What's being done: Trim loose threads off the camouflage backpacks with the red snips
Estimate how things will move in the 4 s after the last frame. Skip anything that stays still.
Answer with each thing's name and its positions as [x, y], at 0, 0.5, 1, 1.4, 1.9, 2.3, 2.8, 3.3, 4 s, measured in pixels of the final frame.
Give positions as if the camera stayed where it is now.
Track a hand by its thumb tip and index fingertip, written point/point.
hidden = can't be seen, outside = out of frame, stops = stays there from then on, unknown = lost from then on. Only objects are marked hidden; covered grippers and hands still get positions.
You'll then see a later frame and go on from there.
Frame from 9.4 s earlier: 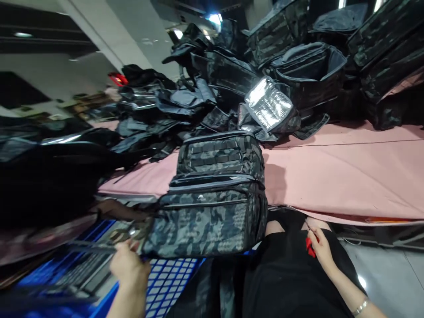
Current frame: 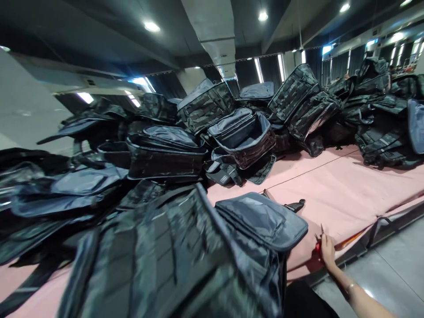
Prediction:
red thread snips: [319, 243] [327, 241] [338, 240] [350, 237] [341, 237] [329, 272] [316, 268] [338, 255] [316, 264]
camouflage backpack with foil lining: hidden [287, 234] [286, 219] [275, 268] [265, 265] [267, 273] [271, 273] stops

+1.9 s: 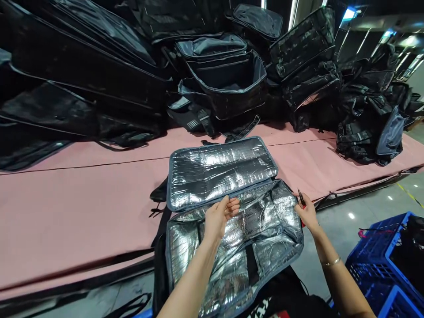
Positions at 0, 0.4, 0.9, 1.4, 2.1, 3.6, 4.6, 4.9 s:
red thread snips: [302, 205] [288, 228] [277, 224] [297, 217] [278, 221] [272, 221] [273, 195] [268, 188]
camouflage backpack with foil lining: [229, 216] [231, 223] [234, 223] [233, 224] [235, 222] [235, 222] [233, 213] [233, 211]
left hand: [231, 195]/[236, 201] [248, 221]/[254, 226] [248, 221]/[253, 225] [249, 220]/[252, 224] [249, 219]/[252, 222] [248, 219]/[250, 222] [246, 193]/[245, 198] [245, 192]/[241, 201]
right hand: [297, 204]/[294, 194] [285, 223]/[286, 216] [272, 225]/[274, 221] [293, 215]/[295, 214] [273, 221]/[275, 218] [269, 224]/[271, 219] [264, 191]/[271, 193] [265, 189]/[265, 184]

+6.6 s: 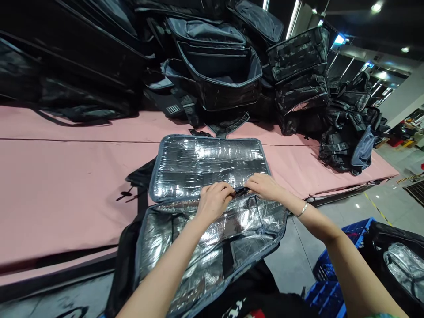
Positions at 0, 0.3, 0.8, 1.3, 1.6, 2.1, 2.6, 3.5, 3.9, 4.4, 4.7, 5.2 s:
red thread snips: [245, 188] [249, 187] [246, 187] [241, 187] [235, 190] [240, 189] [240, 190] [249, 268] [216, 284] [186, 297] [154, 295] [143, 297]
camouflage backpack with foil lining: [211, 205] [211, 205] [212, 205] [211, 204] [212, 204] [212, 204] [213, 204] [217, 204] [219, 204] [224, 202] [224, 200] [225, 199]
left hand: [229, 195]/[233, 195] [231, 199]/[231, 202] [231, 198]/[231, 200] [226, 194]/[226, 197] [225, 195]/[225, 197] [225, 196]/[226, 199] [222, 200]/[222, 203] outside outside outside outside outside
right hand: [247, 191]/[247, 187] [252, 189]/[251, 186] [250, 184]/[246, 184] [246, 186]/[243, 184] [241, 186]/[237, 186] [244, 190]/[242, 186] [244, 189]/[243, 188] [243, 279]/[239, 276] [220, 285]/[197, 294] [186, 299]/[158, 308] [141, 314]/outside [138, 312]/[139, 308]

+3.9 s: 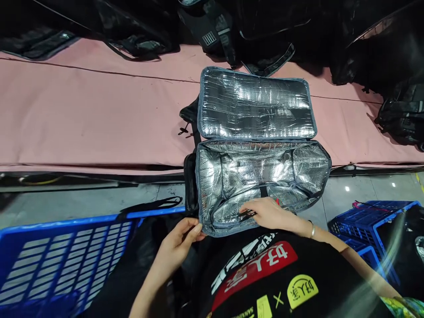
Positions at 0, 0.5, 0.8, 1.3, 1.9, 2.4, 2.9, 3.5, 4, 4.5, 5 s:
red thread snips: [253, 212] [232, 213] [210, 205] [204, 204] [200, 208] [206, 215] [204, 212] [215, 206] [215, 206] [217, 197] [215, 196]
camouflage backpack with foil lining: [257, 150] [261, 149] [261, 148] [263, 146] [262, 146] [259, 144] stops
right hand: [256, 214]/[240, 214] [232, 215]/[215, 214] [204, 214]/[195, 214] [202, 212]/[202, 209] [197, 216]/[199, 213] [209, 212]/[199, 217] [206, 213]/[198, 215] [210, 214]/[215, 208] [212, 207]/[213, 209] [207, 206]/[211, 210] [204, 207]/[211, 209]

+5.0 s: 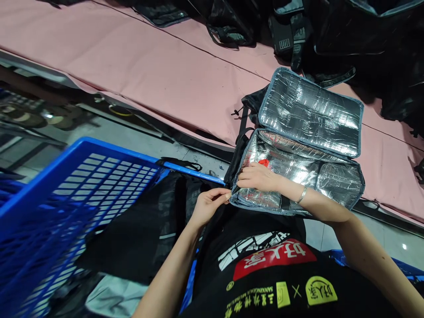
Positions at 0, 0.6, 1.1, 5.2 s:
red thread snips: [252, 175] [252, 177] [252, 178] [317, 200]
camouflage backpack with foil lining: [303, 143] [303, 142] [302, 142] [291, 149]
left hand: [231, 196]/[232, 194] [231, 196]/[232, 194] [231, 196]/[232, 194] [316, 157]/[309, 166]
right hand: [241, 180]/[244, 185] [248, 182]/[245, 186] [246, 181]/[243, 185] [315, 189]/[313, 194]

